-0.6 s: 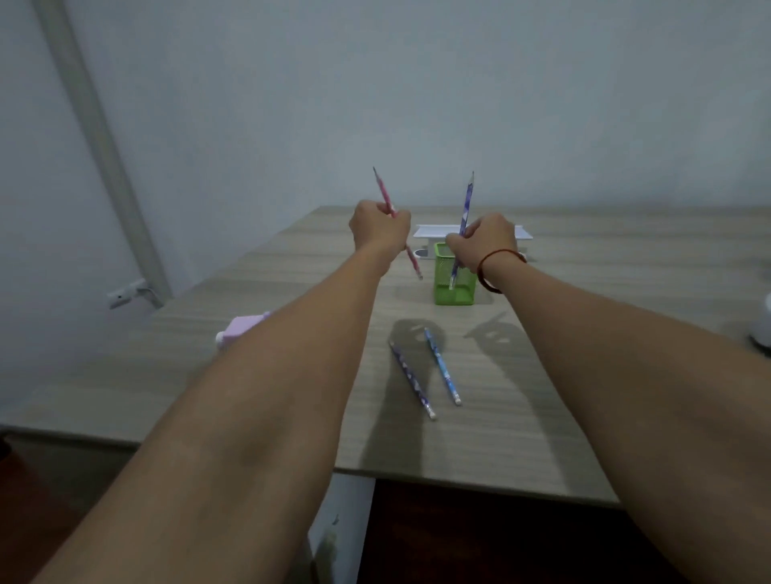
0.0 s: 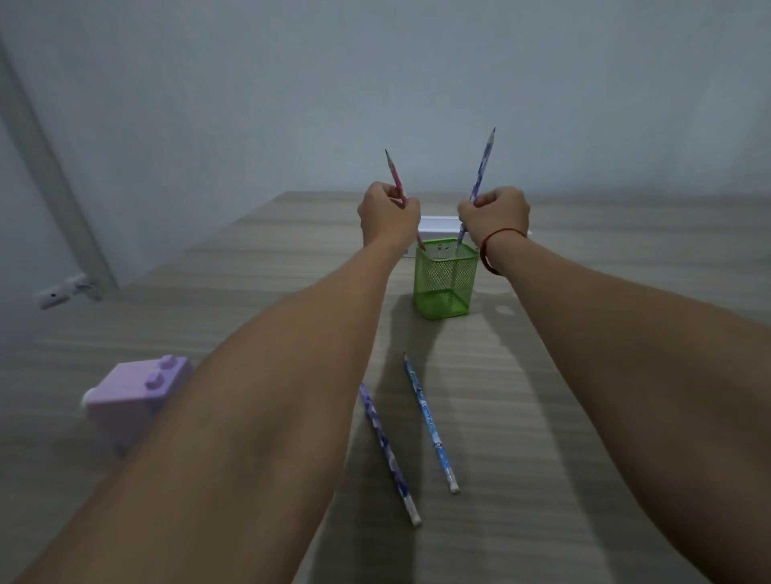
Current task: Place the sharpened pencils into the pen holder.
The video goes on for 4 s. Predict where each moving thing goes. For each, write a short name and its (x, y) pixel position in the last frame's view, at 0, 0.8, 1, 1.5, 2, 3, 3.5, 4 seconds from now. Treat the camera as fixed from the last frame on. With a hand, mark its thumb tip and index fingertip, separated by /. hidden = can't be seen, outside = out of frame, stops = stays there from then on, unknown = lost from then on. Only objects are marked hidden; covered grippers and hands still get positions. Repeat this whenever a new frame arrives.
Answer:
red-pink pencil: (405, 201) (404, 255) stops
light purple and white patterned pencil: (475, 193) (434, 246) (430, 253) stops
dark purple patterned pencil: (389, 453) (389, 453) (389, 453) (389, 453) (354, 465) (367, 178) (388, 229) (403, 255)
light blue patterned pencil: (430, 423) (430, 423) (430, 423) (430, 423) (427, 421) (449, 177) (439, 218) (434, 256)
left hand: (409, 201)/(402, 197) (402, 248)/(390, 245) (393, 239)/(378, 242) (385, 358)/(358, 363) (362, 411)/(345, 442) (370, 166)/(359, 165) (386, 214)/(380, 217) (399, 240)/(380, 247)
right hand: (463, 203)/(465, 207) (413, 249)/(433, 248) (415, 243)/(436, 243) (430, 352)/(456, 335) (424, 423)/(439, 401) (444, 179)/(446, 177) (437, 213)/(434, 219) (432, 242)/(443, 251)

